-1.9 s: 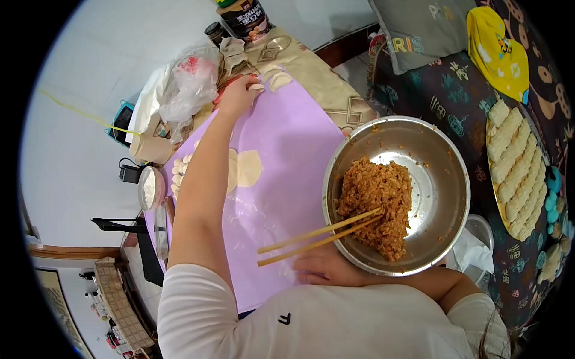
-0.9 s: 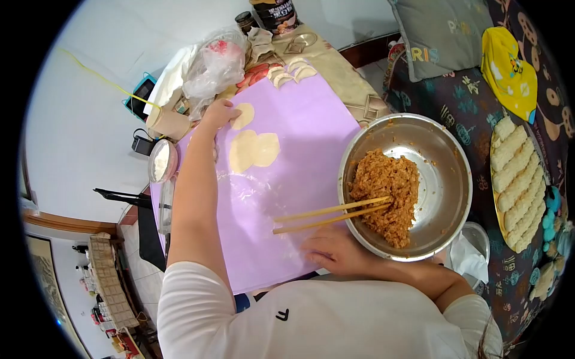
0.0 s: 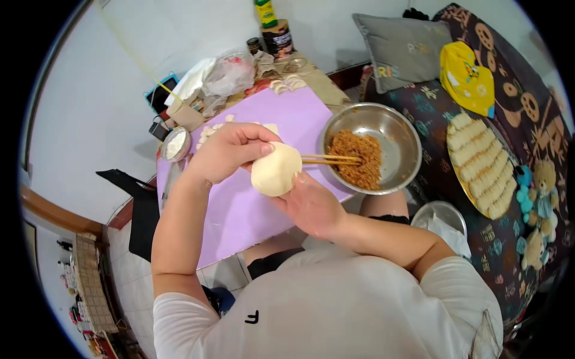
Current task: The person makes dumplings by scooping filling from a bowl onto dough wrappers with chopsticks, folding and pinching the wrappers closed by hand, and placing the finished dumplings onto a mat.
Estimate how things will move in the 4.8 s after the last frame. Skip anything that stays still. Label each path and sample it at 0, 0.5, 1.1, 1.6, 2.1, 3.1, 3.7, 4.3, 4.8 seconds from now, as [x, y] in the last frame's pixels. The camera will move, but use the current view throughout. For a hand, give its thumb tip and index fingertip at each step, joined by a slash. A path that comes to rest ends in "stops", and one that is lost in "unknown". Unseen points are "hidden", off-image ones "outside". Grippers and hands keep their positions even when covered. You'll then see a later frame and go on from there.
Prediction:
pair of wooden chopsticks: [320, 159] [321, 160] [332, 157] [332, 157] [329, 149] [330, 157] [335, 161] [336, 162] [321, 151]
dumpling dough wrapper: [276, 169] [407, 189] [413, 201] [414, 202] [405, 176] [393, 165] stops
left hand: [271, 147]/[279, 144] [306, 167]/[306, 146] [331, 144]/[331, 149] [324, 137]/[327, 149] [300, 128]/[310, 141] [296, 141]/[298, 146] [303, 135]/[307, 145] [304, 134]/[308, 145] [309, 135]/[309, 140]
right hand: [296, 169]/[274, 159] [419, 185]/[406, 175] [426, 196]/[414, 186] [428, 196]/[414, 189] [429, 164]/[403, 158] [430, 153]/[388, 147] [427, 159]/[388, 154] [429, 158]/[387, 153] [431, 158]/[393, 151]

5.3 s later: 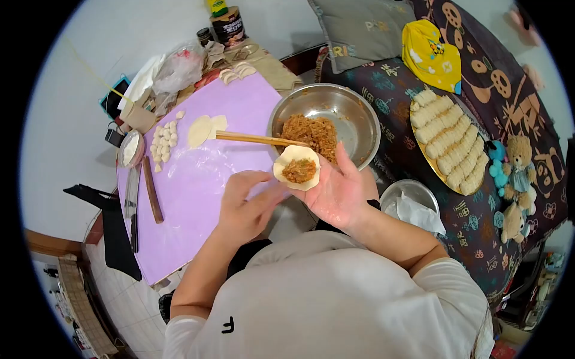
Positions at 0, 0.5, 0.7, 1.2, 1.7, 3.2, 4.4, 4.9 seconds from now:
dumpling dough wrapper: [297, 169] [290, 183] [284, 187] [262, 192] [256, 195] [264, 209] [261, 205] [257, 218]
left hand: [270, 196]/[276, 184] [279, 189]/[270, 164] [284, 202]/[273, 164] [269, 201]/[259, 179] [262, 205]/[254, 183] [269, 218]/[279, 194] [263, 214]/[268, 188] [260, 221]/[261, 189]
right hand: [339, 142]/[293, 143] [287, 188]/[281, 172] [282, 194]/[276, 171] [287, 199]/[287, 182] [275, 200]/[277, 180] [276, 210]/[275, 203] [268, 213]/[265, 206] [263, 221]/[258, 210]

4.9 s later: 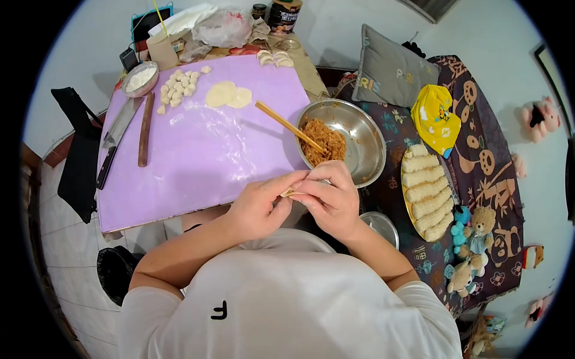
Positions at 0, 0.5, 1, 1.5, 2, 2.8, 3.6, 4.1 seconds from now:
dumpling dough wrapper: [289, 192] [288, 183] [293, 190] [291, 196] [286, 187] [299, 185] [314, 181] [297, 189]
left hand: [286, 197]/[303, 167] [286, 190]/[294, 161] [294, 199]/[306, 171] [293, 196]/[304, 182] [282, 192]/[300, 168] [291, 177]/[309, 156] [301, 163]/[319, 146] [288, 154]/[323, 167]
right hand: [297, 197]/[300, 185] [291, 189]/[291, 180] [292, 188]/[291, 182] [285, 192]/[284, 185] [291, 191]/[290, 183] [311, 188]/[312, 183] [324, 175]/[325, 172] [307, 191]/[304, 190]

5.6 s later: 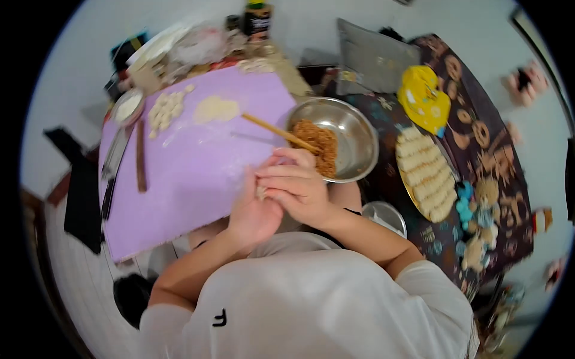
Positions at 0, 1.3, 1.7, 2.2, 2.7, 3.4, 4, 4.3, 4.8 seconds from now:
dumpling dough wrapper: [261, 191] [229, 171] [224, 143] [220, 116] [271, 73] stops
dumpling dough wrapper: [227, 109] [227, 109] [227, 109] [227, 109] [227, 109] [227, 109] [226, 111] [232, 105] [233, 127]
left hand: [247, 168]/[277, 156] [238, 175]/[236, 161] [234, 147]/[237, 138] [227, 112]/[227, 113] [276, 76]/[273, 71] [272, 69]/[269, 66] [224, 103]/[223, 97] [232, 103]/[232, 99] [222, 134]/[223, 121]
right hand: [267, 191]/[263, 181] [298, 204]/[294, 173] [275, 180]/[272, 174] [273, 183]/[269, 176] [276, 184]/[274, 175] [277, 185]/[274, 176] [272, 184]/[268, 175] [273, 184]/[270, 177] [259, 145]/[228, 155]

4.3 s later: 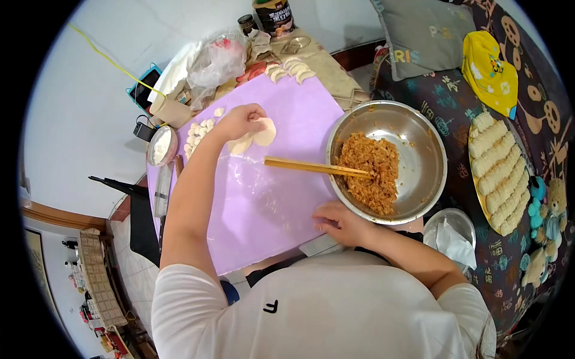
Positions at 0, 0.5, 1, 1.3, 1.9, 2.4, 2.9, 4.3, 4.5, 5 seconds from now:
pair of wooden chopsticks: [317, 167] [317, 167] [317, 167] [317, 167] [335, 194] [341, 198] [332, 203] [331, 229] [327, 205] [330, 201]
dumpling dough wrapper: [263, 131] [250, 191] [328, 222] [426, 216] [407, 241] [407, 236] [407, 238] [408, 199] [402, 206] [398, 214]
left hand: [263, 128]/[263, 123] [240, 200]/[239, 182] [305, 272]/[310, 239] [297, 176]/[299, 165] [339, 185]/[335, 184] [342, 188]/[342, 191] [316, 186]/[323, 191] [291, 242]/[299, 227] [279, 189]/[297, 194] [275, 179]/[290, 189]
right hand: [319, 227]/[315, 218] [285, 208]/[257, 212] [365, 198]/[320, 196] [451, 206]/[426, 195] [430, 231]/[412, 223] [434, 225]/[413, 216] [435, 226]/[414, 217] [449, 183]/[408, 172] [445, 186]/[400, 178] [442, 193]/[395, 187]

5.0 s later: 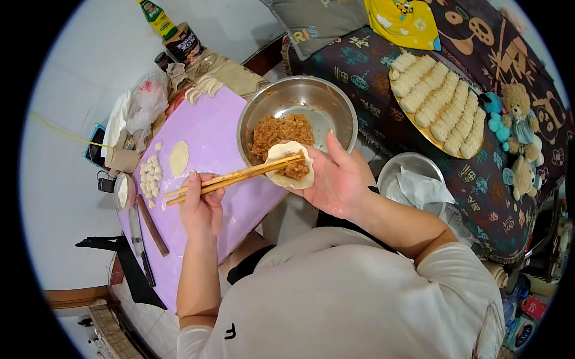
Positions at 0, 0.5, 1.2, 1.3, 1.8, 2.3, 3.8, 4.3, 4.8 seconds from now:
pair of wooden chopsticks: [235, 178] [233, 182] [232, 182] [223, 174] [239, 163] [231, 165] stops
dumpling dough wrapper: [290, 165] [293, 170] [296, 168] [304, 162] [311, 163] [257, 203] [230, 218] [226, 226] [231, 235]
left hand: [187, 176]/[202, 179] [185, 176]/[200, 181] [187, 172]/[201, 177] [175, 169]/[190, 172] [219, 169]/[227, 170] [253, 222]/[257, 218] [242, 225]/[226, 203] [240, 231]/[228, 209] [241, 238]/[234, 214]
right hand: [329, 130]/[277, 143] [332, 131]/[278, 148] [336, 130]/[284, 147] [344, 128]/[292, 142] [348, 130]/[304, 138] [277, 168]/[243, 181] [246, 218]/[242, 207] [243, 225]/[237, 220] [248, 232]/[245, 229]

